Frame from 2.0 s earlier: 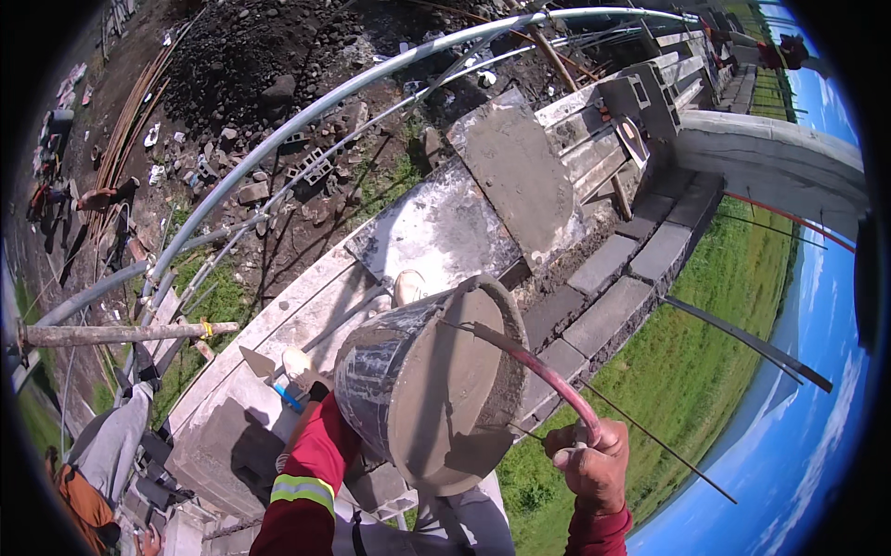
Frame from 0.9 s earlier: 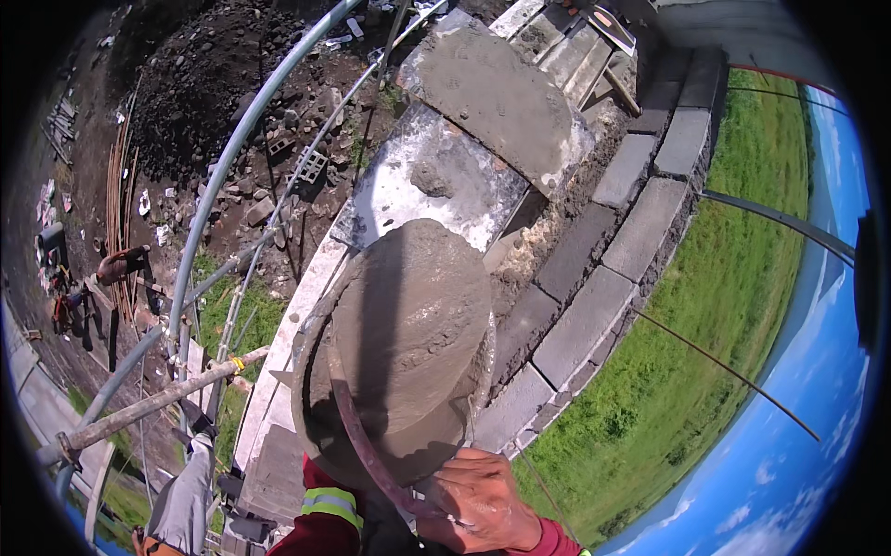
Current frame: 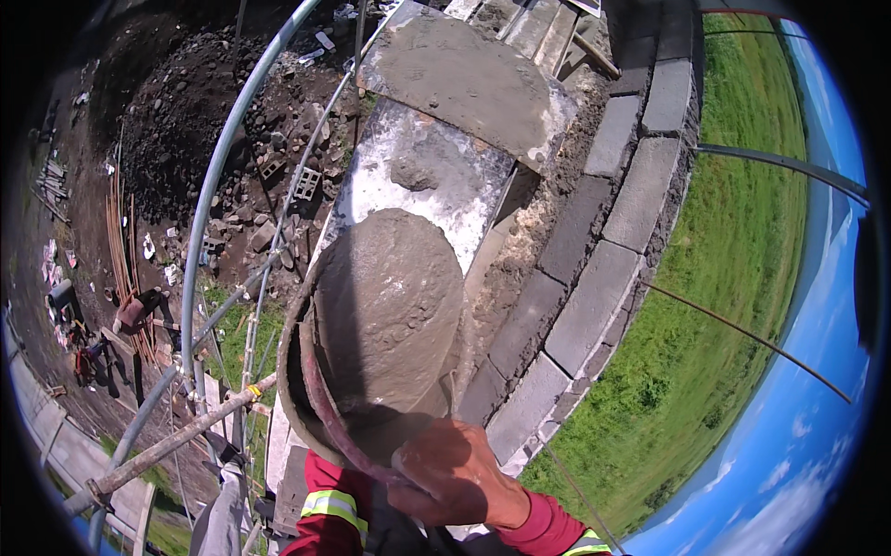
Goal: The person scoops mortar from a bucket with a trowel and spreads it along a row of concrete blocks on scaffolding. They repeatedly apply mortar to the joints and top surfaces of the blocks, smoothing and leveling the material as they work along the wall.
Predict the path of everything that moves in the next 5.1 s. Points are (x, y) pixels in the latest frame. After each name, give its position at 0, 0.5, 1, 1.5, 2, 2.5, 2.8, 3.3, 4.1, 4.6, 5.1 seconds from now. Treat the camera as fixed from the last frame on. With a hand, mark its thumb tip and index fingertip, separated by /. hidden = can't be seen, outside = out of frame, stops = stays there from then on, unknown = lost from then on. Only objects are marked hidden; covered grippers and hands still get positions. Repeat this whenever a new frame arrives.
black bucket with pink handle: (369, 356) (382, 272) (420, 163) (456, 193) (540, 242) (569, 248) (424, 222) (453, 240) (214, 291) (200, 453) (163, 490)
left hand: (312, 418)/(331, 406) (350, 296)/(377, 284) (362, 171)/(386, 167) (443, 137)/(405, 131) (539, 213)/(501, 163) (542, 298)/(522, 222) (353, 199)/(338, 201) (297, 378)/(277, 340) (456, 519)/(450, 510) (382, 540)/(379, 533) (381, 539)/(393, 530)
right hand: (399, 483)/(412, 468) (426, 252)/(457, 265) (540, 112)/(529, 120) (577, 197)/(565, 182) (595, 289)/(579, 273) (550, 225)/(535, 215) (483, 180)/(472, 177) (686, 218)/(643, 205) outside unknown

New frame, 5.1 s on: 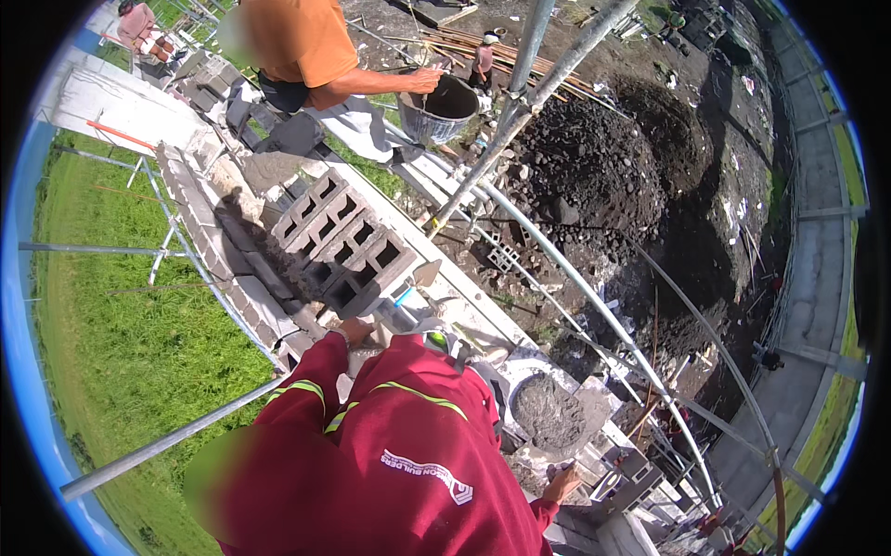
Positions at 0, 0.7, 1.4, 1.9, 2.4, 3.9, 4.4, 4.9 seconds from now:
trowel with blue handle: (422, 278) (422, 278) (416, 276) (557, 374) (459, 443) (525, 414) (461, 416) (337, 420)
left hand: (376, 328)/(367, 333) (412, 307)/(405, 295) (408, 292)/(404, 292) (528, 379)/(528, 373) (500, 370)/(486, 362) (459, 359)/(465, 354) stops
right hand: (574, 462)/(563, 463) (525, 382)/(538, 380) (484, 366)/(480, 363) (512, 373)/(517, 374) (446, 434)/(431, 430) (526, 422)/(517, 412) (441, 422)/(432, 409) (322, 407)/(315, 406)

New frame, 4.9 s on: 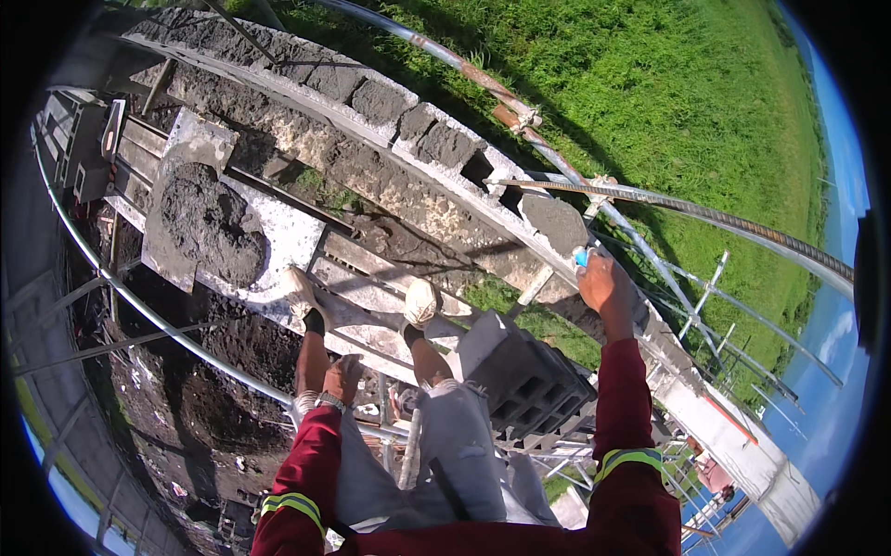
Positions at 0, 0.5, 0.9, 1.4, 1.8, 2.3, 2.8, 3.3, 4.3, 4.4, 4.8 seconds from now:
trowel with blue handle: (558, 229) (407, 247) (224, 181) (274, 217) (244, 245) (314, 287) (559, 223) (413, 258) (245, 255) (243, 255) (326, 291)
left hand: (361, 365)/(357, 356) (378, 340)/(369, 334) (362, 319)/(367, 312) (370, 313)/(373, 307) (365, 329)/(366, 316) (370, 352)/(365, 351) (368, 373)/(373, 369) (383, 353)/(375, 350) (354, 333)/(357, 327) (361, 334)/(358, 330) (365, 366)/(361, 361)
right hand: (585, 277)/(594, 271) (422, 303)/(434, 287) (243, 193)/(246, 187) (281, 240)/(289, 228) (245, 254)/(256, 239) (361, 326)/(369, 305) (585, 264)/(592, 255) (420, 316)/(425, 312) (250, 259)/(258, 252) (250, 263)/(258, 255) (383, 331)/(397, 320)

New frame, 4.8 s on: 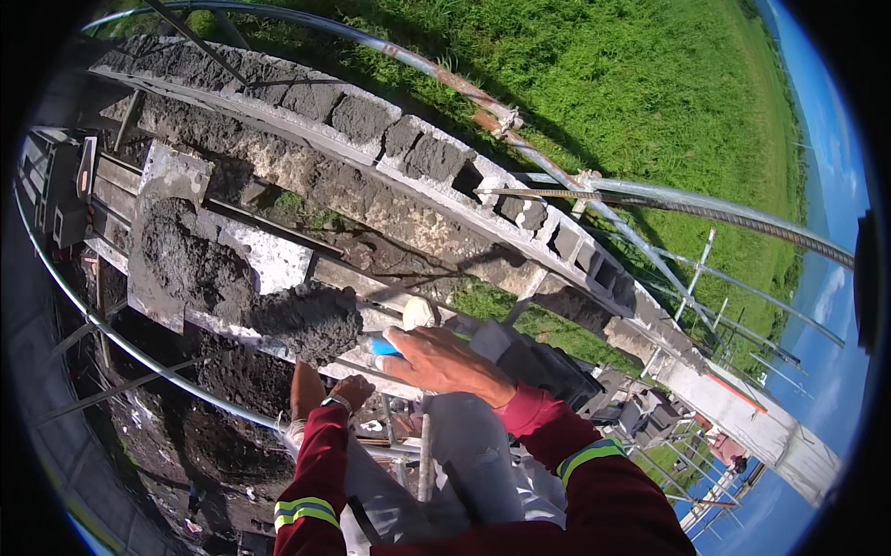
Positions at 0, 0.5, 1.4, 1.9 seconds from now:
trowel with blue handle: (327, 327) (564, 218) (263, 333) (211, 255)
left hand: (371, 391)/(366, 387) (404, 389)/(395, 380) (384, 360)/(381, 359) (351, 349)/(355, 344)
right hand: (394, 362)/(405, 348) (596, 268)/(603, 261) (285, 334)/(299, 326) (218, 254)/(221, 240)

